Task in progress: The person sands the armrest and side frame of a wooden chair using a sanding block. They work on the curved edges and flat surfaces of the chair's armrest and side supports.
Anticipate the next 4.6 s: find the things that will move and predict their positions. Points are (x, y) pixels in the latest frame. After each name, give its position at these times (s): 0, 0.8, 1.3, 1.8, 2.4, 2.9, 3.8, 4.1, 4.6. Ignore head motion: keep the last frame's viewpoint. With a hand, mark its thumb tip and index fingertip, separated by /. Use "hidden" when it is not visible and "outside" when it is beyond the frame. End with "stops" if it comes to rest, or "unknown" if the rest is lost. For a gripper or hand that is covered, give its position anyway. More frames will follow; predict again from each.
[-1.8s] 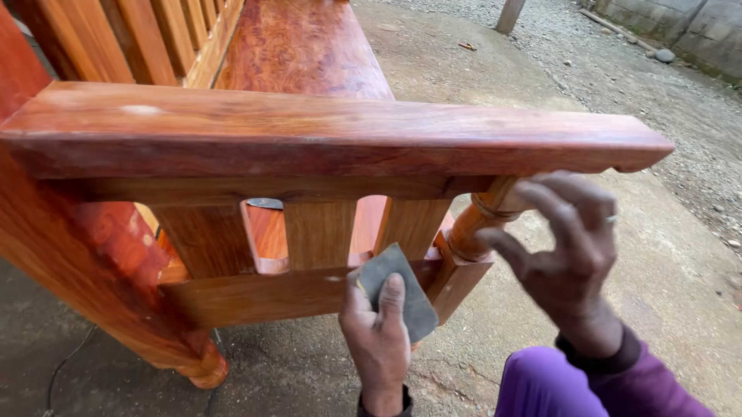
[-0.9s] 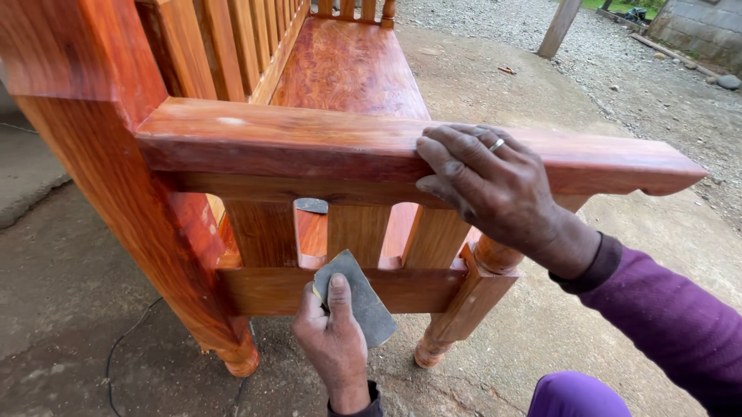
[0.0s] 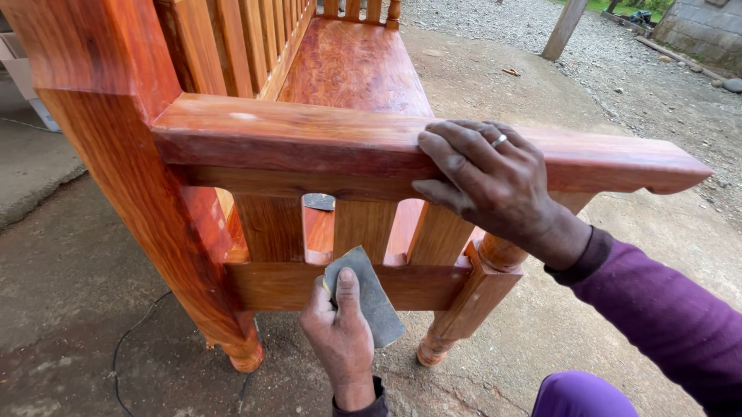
folded gray sandpaper: (364, 295) (407, 186) (469, 183) (308, 174) (207, 174) (209, 255) (338, 210) (228, 212) (255, 220)
left hand: (346, 270)/(358, 282) (395, 177)/(416, 146) (472, 180)/(468, 139) (324, 129)/(310, 122) (179, 129)/(164, 126) (184, 230)/(175, 236) (328, 184)/(324, 201) (208, 187)/(213, 214) (244, 193)/(237, 215)
right hand: (414, 187)/(425, 139) (523, 123)/(534, 146) (526, 126)/(532, 145) (530, 122)/(530, 140) (539, 131)/(528, 126) (420, 153)/(397, 122) (410, 156)/(422, 135) (411, 153)/(425, 134) (403, 160)/(423, 139)

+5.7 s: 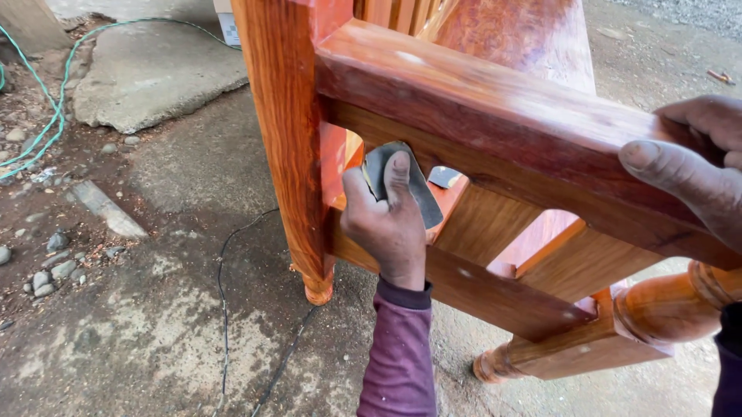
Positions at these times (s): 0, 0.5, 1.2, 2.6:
folded gray sandpaper: (402, 185) (462, 215) (448, 268) (461, 253)
left hand: (410, 162)/(395, 181) (465, 179)/(450, 192) (440, 225)/(439, 231) (455, 215)/(455, 212)
right hand: (627, 157)/(653, 127) (618, 163)/(640, 137) (619, 167)/(648, 145) (634, 158)/(655, 144)

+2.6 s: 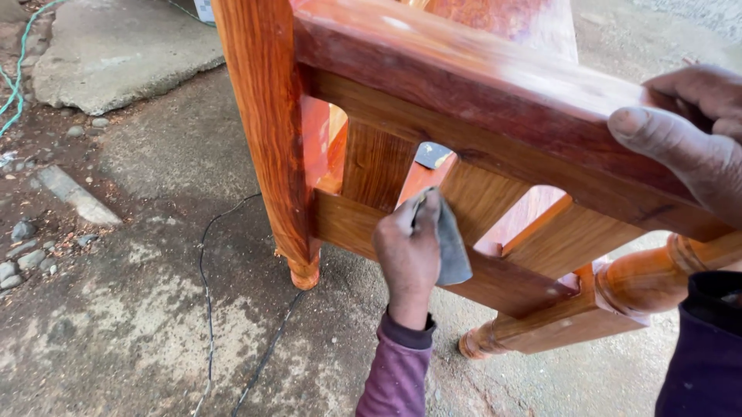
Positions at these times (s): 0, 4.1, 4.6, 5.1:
folded gray sandpaper: (442, 235) (409, 188) (403, 203) (399, 196)
left hand: (434, 196)/(435, 193) (408, 181)/(396, 178) (403, 193)/(393, 183) (404, 191)/(400, 188)

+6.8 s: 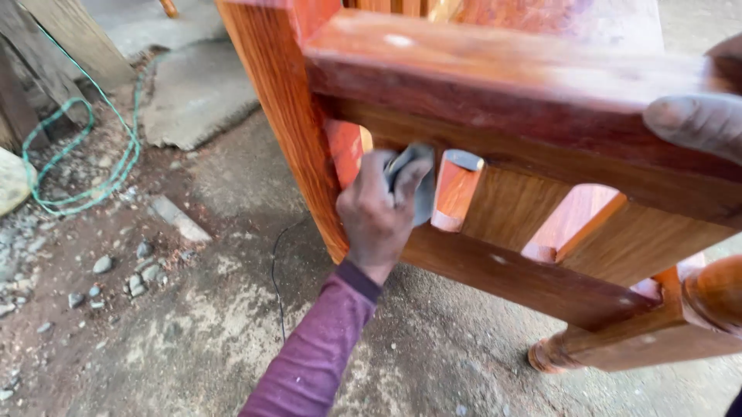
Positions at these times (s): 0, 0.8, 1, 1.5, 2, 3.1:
folded gray sandpaper: (414, 182) (392, 171) (423, 155) (417, 152) (381, 161) (420, 160)
left hand: (417, 174)/(392, 167) (375, 137)/(364, 144) (424, 140)/(390, 139) (435, 135)/(394, 137) (358, 133)/(348, 134) (411, 131)/(398, 135)
right hand: (631, 132)/(686, 87) (632, 133)/(678, 95) (624, 132)/(678, 96) (627, 134)/(678, 97) (610, 137)/(669, 96) (620, 127)/(677, 128)

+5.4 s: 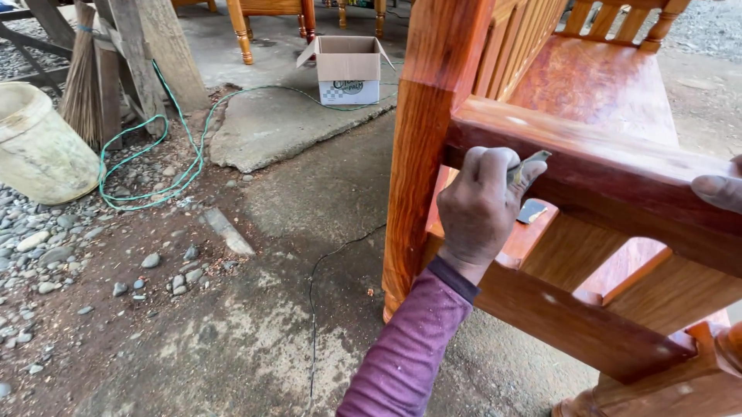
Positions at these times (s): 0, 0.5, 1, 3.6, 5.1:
folded gray sandpaper: (524, 170) (519, 193) (584, 262) (496, 165) (504, 167)
left hand: (542, 162)/(505, 164) (531, 168)/(505, 152) (612, 202)/(570, 183) (493, 157)/(476, 152) (469, 157)/(502, 157)

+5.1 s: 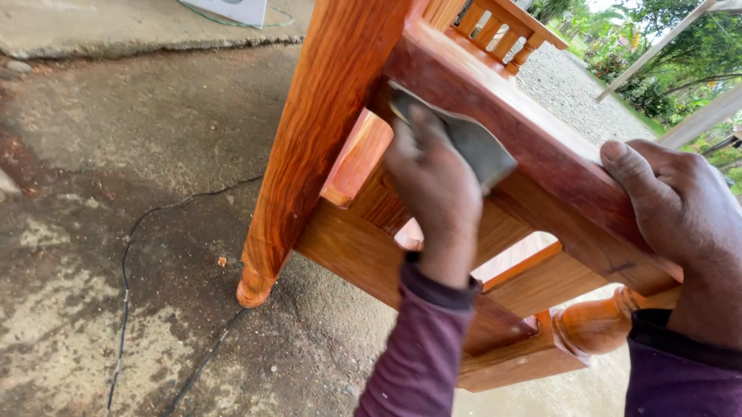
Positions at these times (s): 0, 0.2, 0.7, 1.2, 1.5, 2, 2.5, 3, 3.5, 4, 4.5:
folded gray sandpaper: (457, 137) (547, 211) (507, 169) (495, 162) (439, 115) (438, 128) (597, 233) (484, 156) (620, 247) (608, 319) (449, 252)
left hand: (423, 113)/(453, 125) (504, 165)/(521, 166) (472, 136)/(493, 156) (456, 123)/(470, 148) (408, 88)/(431, 116) (401, 91)/(437, 116) (598, 198)/(573, 216) (465, 116)/(474, 151) (601, 207)/(584, 225) (633, 284)/(604, 295) (449, 201)/(446, 237)
right hand: (612, 147)/(613, 175) (610, 147)/(615, 180) (614, 144)/(613, 176) (608, 146)/(605, 176) (620, 144)/(606, 174) (625, 147)/(606, 180) (641, 147)/(629, 174) (652, 150)/(627, 160) (705, 211)/(672, 199) (664, 183)/(632, 171) (644, 172)/(627, 141)

